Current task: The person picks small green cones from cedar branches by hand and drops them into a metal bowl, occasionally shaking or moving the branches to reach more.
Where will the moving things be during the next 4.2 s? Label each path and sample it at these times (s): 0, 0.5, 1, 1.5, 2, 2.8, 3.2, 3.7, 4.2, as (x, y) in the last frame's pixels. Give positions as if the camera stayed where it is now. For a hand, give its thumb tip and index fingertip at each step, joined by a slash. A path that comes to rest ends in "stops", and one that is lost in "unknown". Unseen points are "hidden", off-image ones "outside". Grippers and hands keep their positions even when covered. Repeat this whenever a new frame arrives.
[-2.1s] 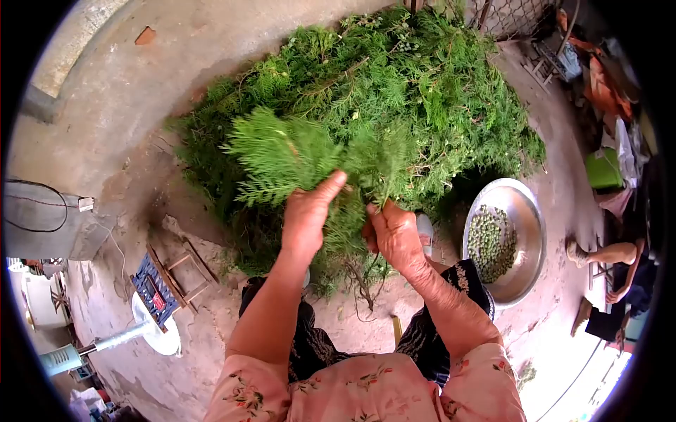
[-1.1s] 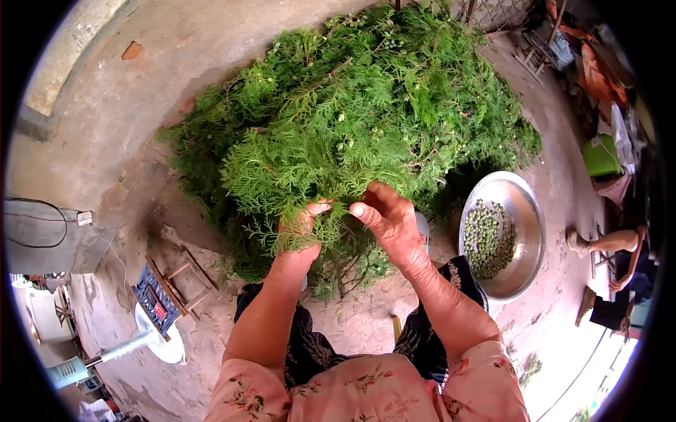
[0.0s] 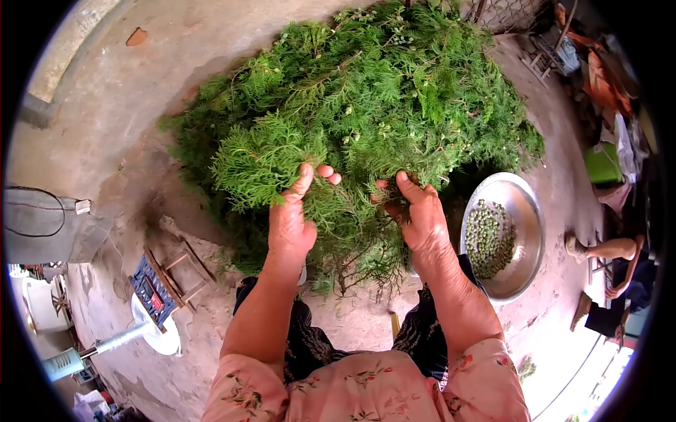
large leafy cedar branch: (333, 185) (332, 188) (315, 172) (360, 175) (382, 175) (396, 182) (406, 179) (529, 156) (476, 408)
left hand: (307, 165)/(317, 162) (279, 160)/(297, 155) (330, 179)/(322, 163) (384, 201)/(344, 160) (317, 170)/(316, 158) (355, 191)/(346, 176) (372, 208)/(374, 210) (342, 184)/(348, 182) (323, 178)/(331, 174)
right hand: (400, 174)/(393, 173) (430, 155)/(416, 156) (345, 218)/(357, 166) (365, 222)/(368, 190) (379, 203)/(370, 202) (418, 161)/(394, 160) (434, 153)/(407, 154) (504, 188)/(513, 165) (486, 397)/(493, 392)

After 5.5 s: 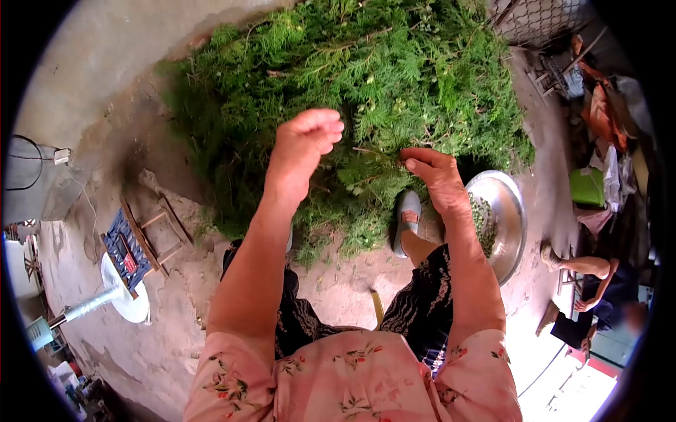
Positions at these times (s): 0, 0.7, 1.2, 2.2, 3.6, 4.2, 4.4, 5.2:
small cedar sprig: (378, 169) (382, 130) (361, 146) (350, 128) (363, 139) (358, 136) (363, 139) (363, 143)
left hand: (335, 130)/(339, 116) (376, 158)/(382, 148) (365, 159)/(372, 153) (373, 127)/(364, 121) (391, 141)/(390, 139) (386, 141)/(381, 136) (392, 147)/(387, 138) (395, 154)/(375, 130)
right hand: (408, 164)/(404, 153) (435, 128)/(427, 118) (407, 152)/(394, 161) (378, 174)/(391, 188) (434, 132)/(425, 133) (408, 142)/(401, 129) (407, 145)/(401, 134) (411, 140)/(399, 143)

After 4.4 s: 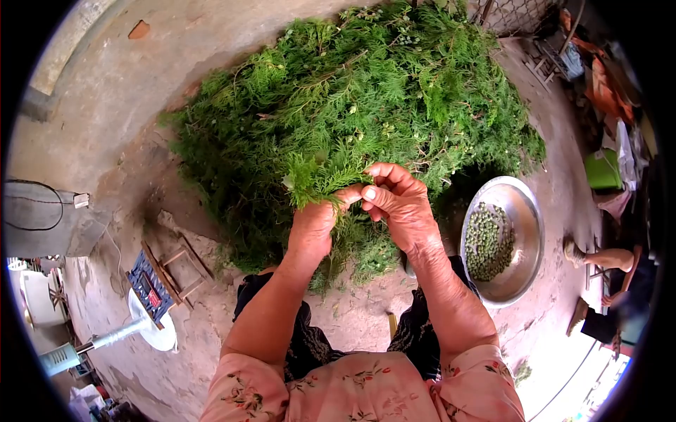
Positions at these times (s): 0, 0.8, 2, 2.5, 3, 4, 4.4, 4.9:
small cedar sprig: (330, 185) (333, 187) (327, 183) (327, 184) (326, 187) (339, 197) (341, 188) (343, 189)
left hand: (359, 188)/(355, 178) (364, 194)/(348, 169) (354, 179)/(353, 184) (356, 185)/(352, 194) (356, 186)/(346, 180) (350, 181)/(349, 185) (362, 187)/(355, 194) (365, 190)/(366, 183)
right hand: (373, 184)/(369, 172) (379, 177)/(370, 180) (371, 190)/(371, 176) (371, 189)/(368, 181) (403, 170)/(398, 168) (375, 187)/(374, 187) (381, 175)/(378, 175) (391, 176)/(381, 180)

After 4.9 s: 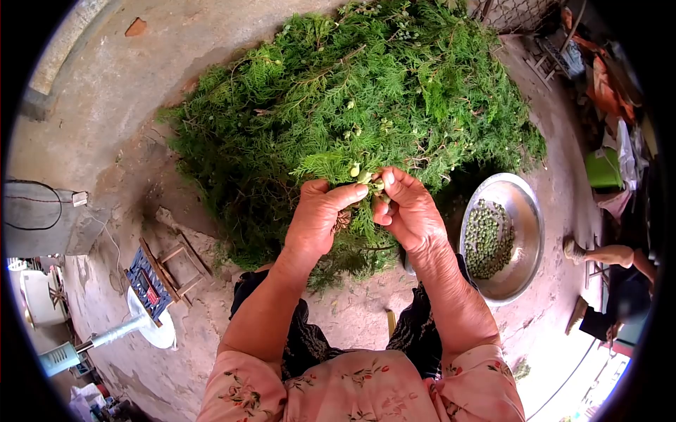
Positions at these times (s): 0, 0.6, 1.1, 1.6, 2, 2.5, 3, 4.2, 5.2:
small cedar sprig: (340, 185) (342, 180) (340, 180) (352, 196) (358, 199) (354, 203) (352, 196) (295, 211) hidden
handful of small green cones: (384, 196) (390, 197) (395, 197) (401, 193) (406, 191) (387, 200) (432, 185) hidden hidden
left hand: (363, 186)/(363, 179) (366, 193)/(365, 186) (360, 190)/(358, 180) (368, 196)/(365, 193) (358, 193)/(352, 184) (346, 196)/(354, 183) (355, 190)/(355, 175) (275, 159)/(300, 158) (245, 152)/(255, 156)
right hand: (388, 172)/(379, 176) (374, 178)/(372, 176) (391, 170)/(386, 172) (368, 184)/(367, 179) (411, 164)/(404, 168) (360, 203)/(357, 185) (438, 162)/(430, 161) (351, 257)/(330, 248) (503, 362)/(505, 362)

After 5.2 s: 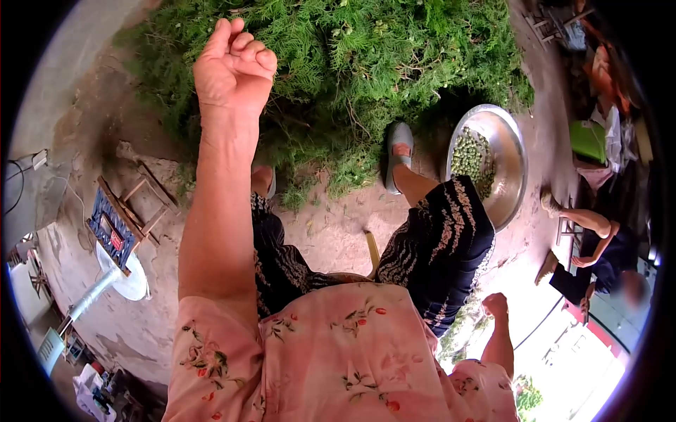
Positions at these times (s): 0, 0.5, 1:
left hand: (222, 24)/(235, 27) (200, 28)/(216, 25) (182, 34)/(198, 27)
right hand: (484, 298)/(486, 297) (414, 123)/(412, 118) (354, 41)/(358, 32)

